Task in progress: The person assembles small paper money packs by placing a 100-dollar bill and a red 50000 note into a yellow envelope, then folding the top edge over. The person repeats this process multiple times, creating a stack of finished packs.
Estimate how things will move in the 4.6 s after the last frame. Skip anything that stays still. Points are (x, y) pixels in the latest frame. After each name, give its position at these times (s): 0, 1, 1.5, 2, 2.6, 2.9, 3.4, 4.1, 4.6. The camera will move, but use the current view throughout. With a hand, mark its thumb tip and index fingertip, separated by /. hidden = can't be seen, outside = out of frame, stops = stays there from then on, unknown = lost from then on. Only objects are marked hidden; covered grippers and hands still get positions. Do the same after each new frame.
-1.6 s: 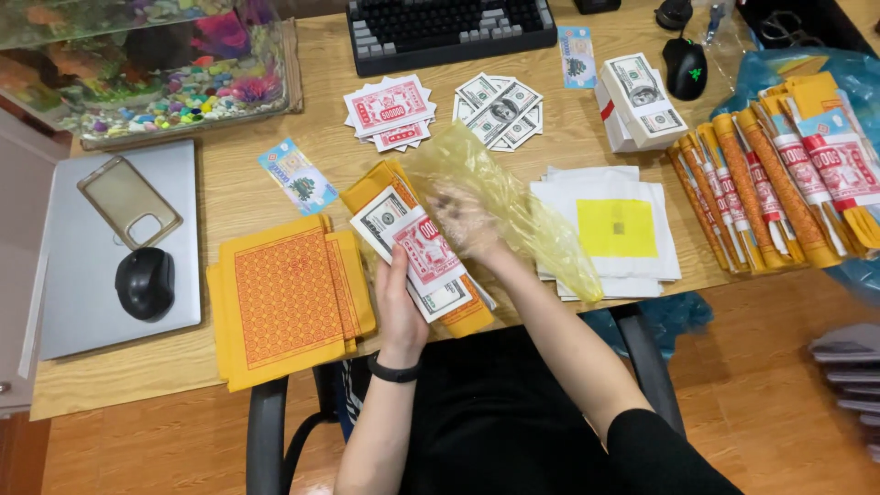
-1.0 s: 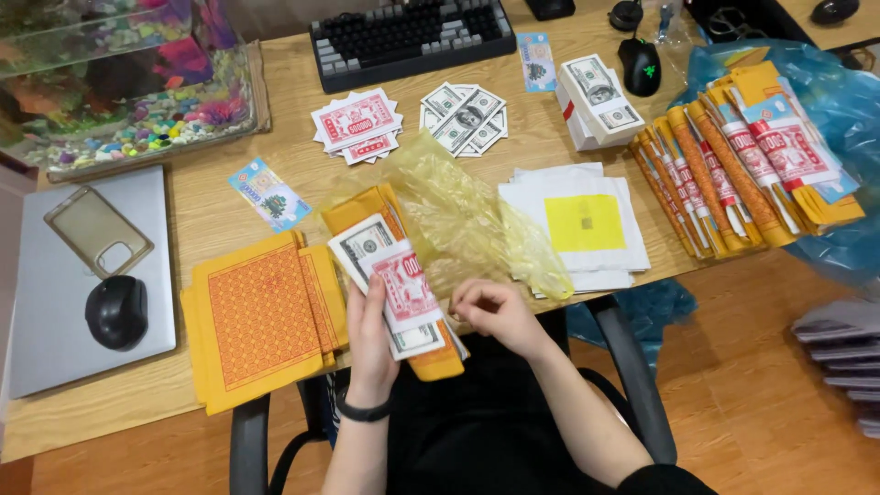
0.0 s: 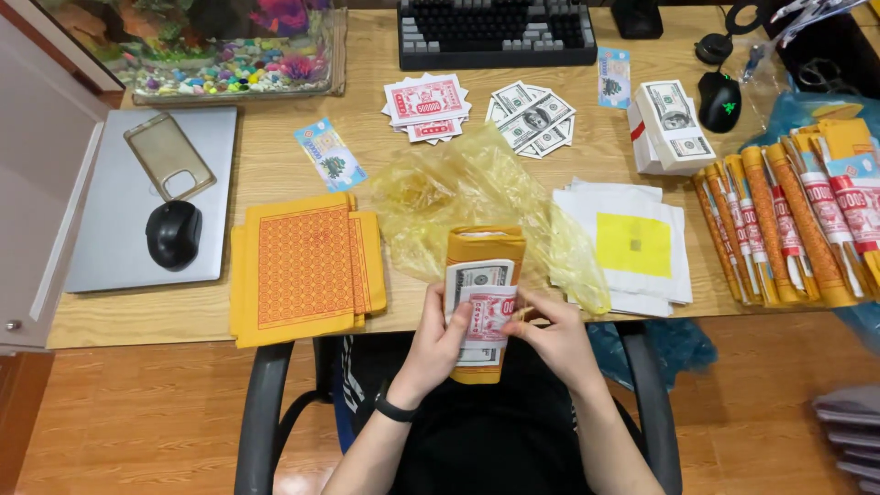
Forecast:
bundled yellow paper money pack: (481, 305) (449, 235) (466, 282) (507, 226) (502, 220) (481, 256) (781, 193) outside hidden
left hand: (466, 304)/(465, 289) (487, 276)/(471, 275) (414, 323)/(449, 256) (463, 257)/(455, 199) (478, 250)/(453, 202) (466, 233)/(460, 224) (479, 263)/(493, 249) (452, 268)/(459, 262) (469, 255)/(455, 204)
right hand: (496, 327)/(503, 291) (486, 267)/(488, 270) (487, 285)/(485, 274) (514, 222)/(517, 211) (516, 266)/(521, 243) (522, 320)/(508, 272) (792, 233)/(793, 194) outside (770, 214)/(783, 186)

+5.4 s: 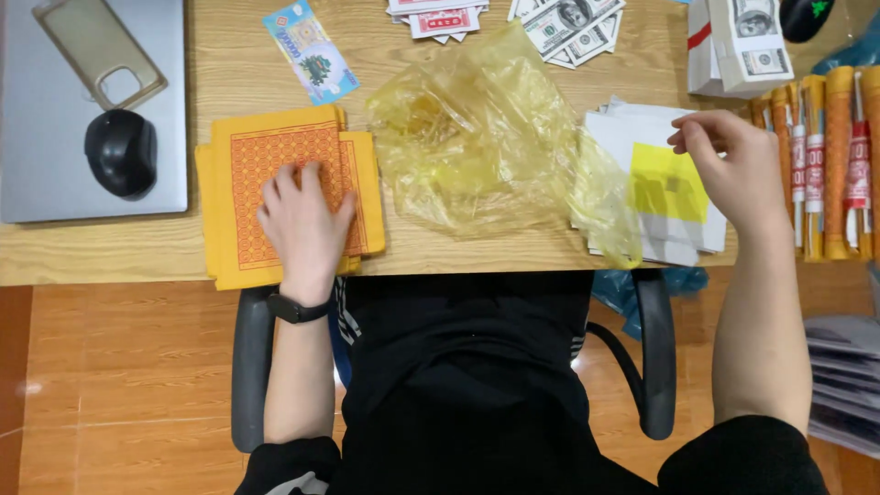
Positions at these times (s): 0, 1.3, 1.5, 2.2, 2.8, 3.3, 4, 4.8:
yellow paper with orange pattern: (285, 190) (337, 202) (338, 201) (287, 228) (308, 238) (441, 163) (531, 245) (414, 215)
white paper with yellow square: (668, 184) (661, 67) (570, 107) (353, 201) (371, 242) (461, 246) (557, 279) (458, 194)
left hand: (349, 196)/(317, 165) (282, 186)/(285, 187) (266, 182)/(283, 170) (247, 179)/(277, 166) (327, 246)/(330, 252) (383, 278)/(381, 247) (363, 289)/(406, 242) (407, 193)/(422, 201)
right hand: (690, 127)/(674, 129) (734, 13)/(744, 17) unknown

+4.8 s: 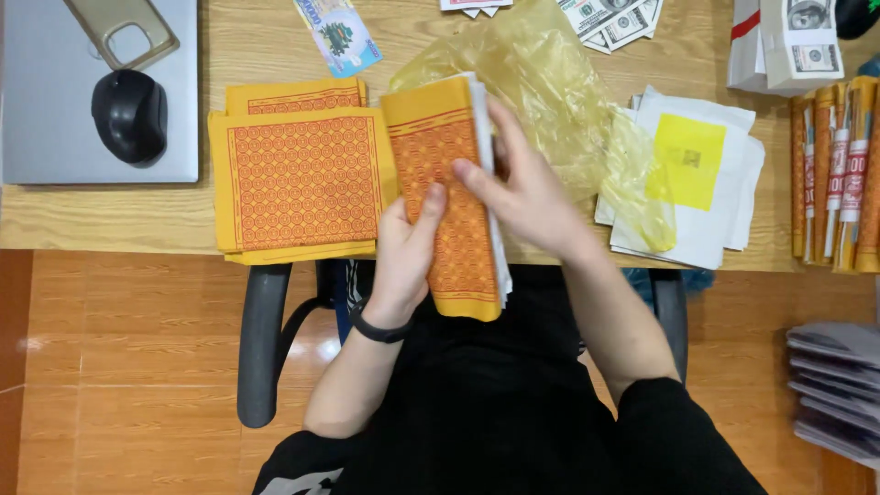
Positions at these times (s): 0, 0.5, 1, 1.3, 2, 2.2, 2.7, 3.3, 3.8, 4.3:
yellow paper with orange pattern: (443, 199) (359, 181) (367, 180) (364, 182) (301, 143) (268, 154) (228, 150) (239, 128) (269, 135) (341, 130)
white paper with yellow square: (488, 179) (398, 166) (408, 173) (409, 170) (343, 146) (322, 138) (268, 118) (246, 109) (289, 137) (350, 112)
100-dollar bill: (601, 10) (601, 10) outside outside (317, 127) (275, 142) (218, 140) (234, 168) (249, 161) (316, 145)
blue banknote: (338, 32) (338, 32) (338, 32) (338, 32) (338, 32) (338, 32) outside (252, 100) (278, 101) hidden
left hand: (437, 176)/(451, 184) (347, 171)/(366, 173) (350, 161)/(371, 166) (349, 166)/(362, 160) (283, 132)/(275, 129) (279, 136)/(243, 139) (223, 154)/(212, 135) (251, 162)/(234, 129) (277, 163)/(270, 126) (322, 150)/(315, 125)
right hand: (464, 161)/(475, 97) outside (620, 19)/outside (619, 6)/outside (335, 115)/(366, 133) (289, 121)/(330, 134) (367, 19)/outside (269, 123)/(259, 137) outside outside

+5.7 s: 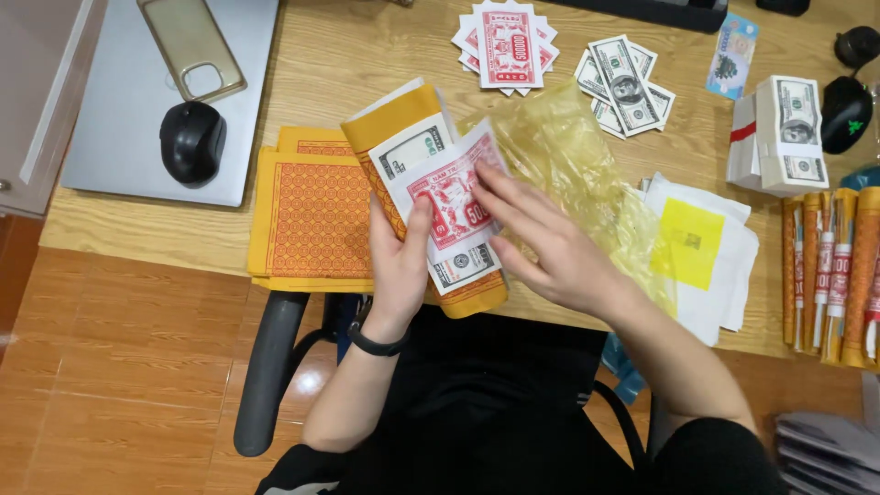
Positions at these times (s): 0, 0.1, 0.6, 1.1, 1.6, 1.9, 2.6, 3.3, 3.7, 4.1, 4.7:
yellow plastic bag: (571, 165) (571, 165) (571, 165) (561, 166) (578, 178) (578, 179) (584, 185) stops
yellow paper with orange pattern: (396, 186) (415, 188) (441, 225) (463, 237) (475, 250) (484, 256) (525, 303) (524, 307) (491, 269) (527, 266) (503, 216)
white paper with yellow square: (392, 96) (412, 110) (429, 204) (459, 168) (473, 178) (483, 181) (527, 224) (539, 218) (493, 175) (532, 202) (506, 200)
100-dollar bill: (429, 186) (445, 188) (449, 249) (467, 245) (478, 251) (488, 254) (516, 298) (512, 298) (491, 257) (530, 264) (500, 234)
red 50000 note: (457, 195) (469, 214) (486, 272) (488, 269) (496, 278) (504, 283) (530, 327) (522, 326) (504, 280) (535, 292) (549, 283)
left hand: (427, 205)/(398, 168) (444, 217)/(411, 171) (454, 260)/(451, 226) (456, 250)/(463, 228) (469, 256)/(476, 226) (475, 259)/(485, 237) (515, 292)/(520, 287) (518, 289)/(517, 287) (486, 258)/(493, 244) (510, 276)/(483, 251) (525, 277)/(514, 291)
right hand: (499, 235)/(471, 189) (497, 228)/(491, 185) (475, 272)/(484, 237) (548, 185)/(538, 169) (530, 152)/(543, 137) (545, 169)/(545, 164) (552, 288)/(543, 263) (563, 306)/(559, 284) (565, 280)/(598, 221) (535, 280)/(584, 218) (525, 264)/(555, 218)

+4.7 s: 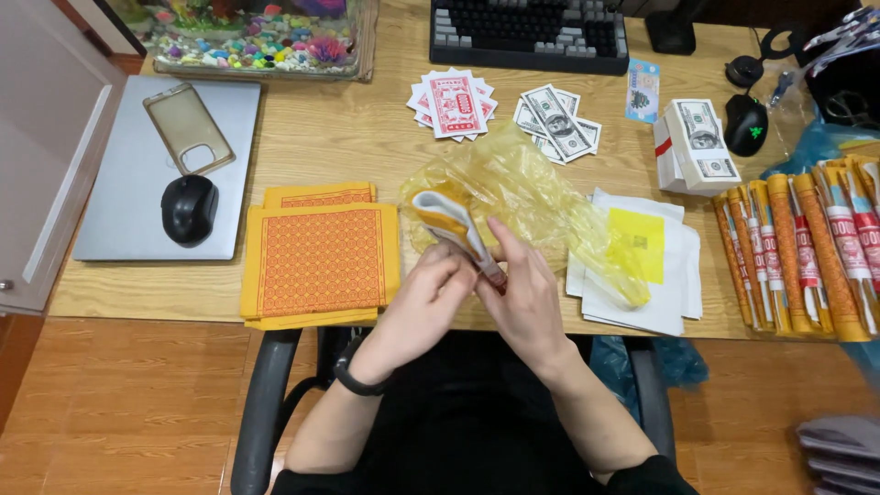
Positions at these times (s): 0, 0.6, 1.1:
yellow paper with orange pattern: (451, 227) (506, 231) (504, 207)
white paper with yellow square: (451, 213) (573, 162) hidden
100-dollar bill: (451, 242) (523, 236) (520, 191)
red 50000 note: (492, 272) (515, 253) (515, 214)
left hand: (476, 274)/(470, 289) (441, 227)/(451, 226) (472, 234)/(466, 187)
right hand: (480, 269)/(491, 220) (520, 245)/(578, 197) (540, 224)/(528, 204)

